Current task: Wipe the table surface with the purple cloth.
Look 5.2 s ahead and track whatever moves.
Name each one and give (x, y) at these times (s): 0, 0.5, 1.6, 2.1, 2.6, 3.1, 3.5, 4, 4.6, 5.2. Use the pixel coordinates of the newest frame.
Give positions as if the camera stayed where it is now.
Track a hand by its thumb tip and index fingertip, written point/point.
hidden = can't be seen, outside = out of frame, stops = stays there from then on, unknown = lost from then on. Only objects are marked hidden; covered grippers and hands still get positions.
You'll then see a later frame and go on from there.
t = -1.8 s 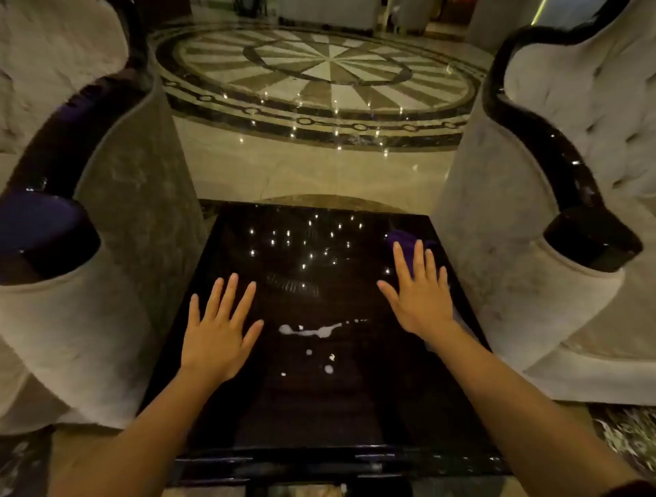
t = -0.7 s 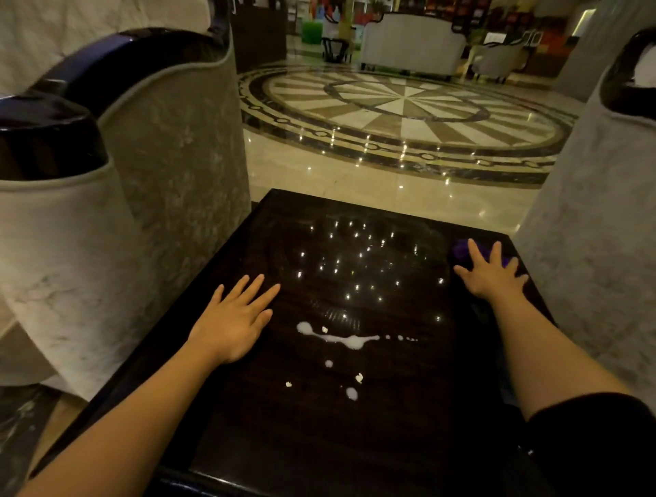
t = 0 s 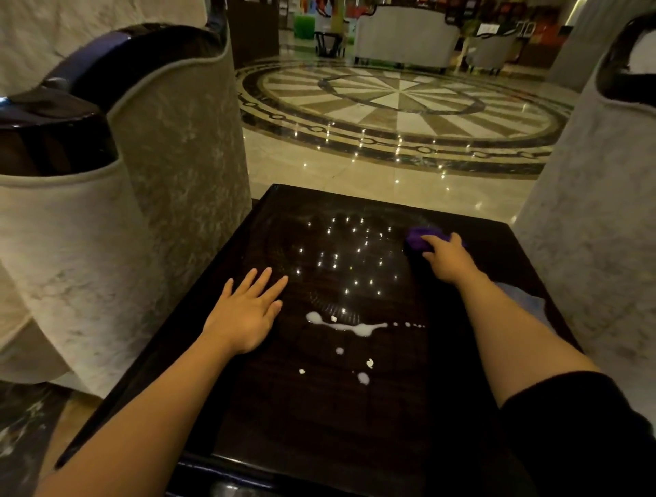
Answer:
purple cloth: (430, 243) (340, 271) outside outside (434, 285) (411, 292) (350, 374) outside outside (384, 286)
left hand: (279, 297)/(284, 272) (278, 298)/(281, 272) (278, 301)/(281, 277) (278, 301)/(279, 277) (278, 300)/(281, 276) (278, 301)/(281, 275) (277, 303)/(280, 277) (279, 301)/(280, 277) (278, 301)/(279, 276) (330, 306)/(332, 279)
right hand: (424, 253)/(422, 236) (336, 278)/(326, 257) outside/(282, 469) outside/(329, 475) (438, 298)/(431, 279) (410, 296)/(412, 280) (334, 388)/(335, 352) outside outside/(345, 470) (380, 293)/(387, 261)

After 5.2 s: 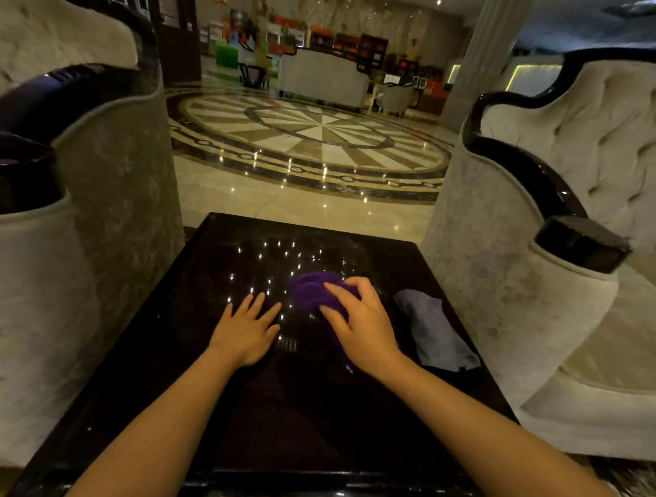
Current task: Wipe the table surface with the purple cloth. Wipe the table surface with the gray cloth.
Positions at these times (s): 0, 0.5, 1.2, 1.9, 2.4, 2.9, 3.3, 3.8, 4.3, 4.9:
purple cloth: (324, 297) (386, 238) (397, 265) (407, 271) stops
gray cloth: (436, 330) (436, 330) (436, 330) (436, 330) (428, 324) (341, 283) (311, 287) (290, 340) (277, 469) (377, 296)
left hand: (277, 322)/(277, 298) (287, 312)/(286, 288) (286, 311)/(286, 288) (286, 309)/(287, 285) (253, 315)/(257, 289) (226, 332)/(229, 304) (226, 333)/(229, 307) stops
right hand: (321, 303)/(324, 277) (380, 238)/(384, 234) (392, 261)/(407, 245) (401, 318)/(418, 291) (408, 313)/(412, 294) (324, 275)/(318, 250) (297, 290)/(296, 269) (274, 350)/(256, 329) (269, 496)/(235, 476) (360, 296)/(354, 269)

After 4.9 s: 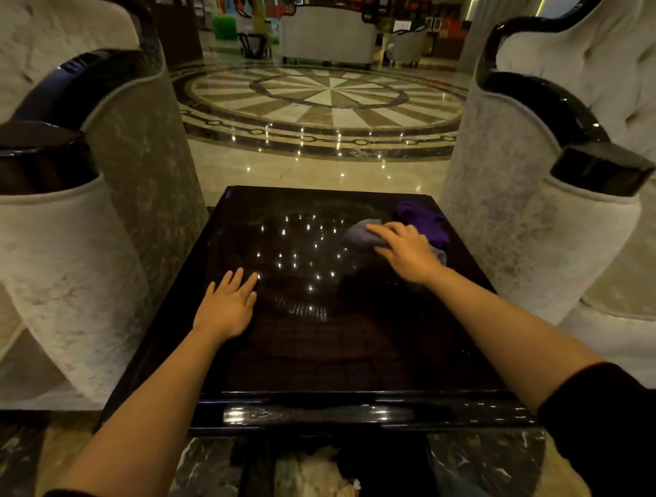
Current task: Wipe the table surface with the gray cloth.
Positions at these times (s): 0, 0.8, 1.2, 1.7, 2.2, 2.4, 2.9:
gray cloth: (387, 241) (369, 289) (317, 377) (387, 282) (442, 265) stops
left hand: (253, 290)/(251, 269) (253, 291)/(251, 270) (253, 292)/(251, 270) (253, 291)/(251, 270) (253, 291)/(252, 270) (254, 290)/(252, 270) (260, 273)/(258, 250)
right hand: (374, 246)/(366, 221) (359, 298)/(355, 276) (311, 401)/(293, 364) (387, 276)/(391, 251) (422, 263)/(447, 253) (420, 263)/(446, 255) (399, 250)/(422, 231)

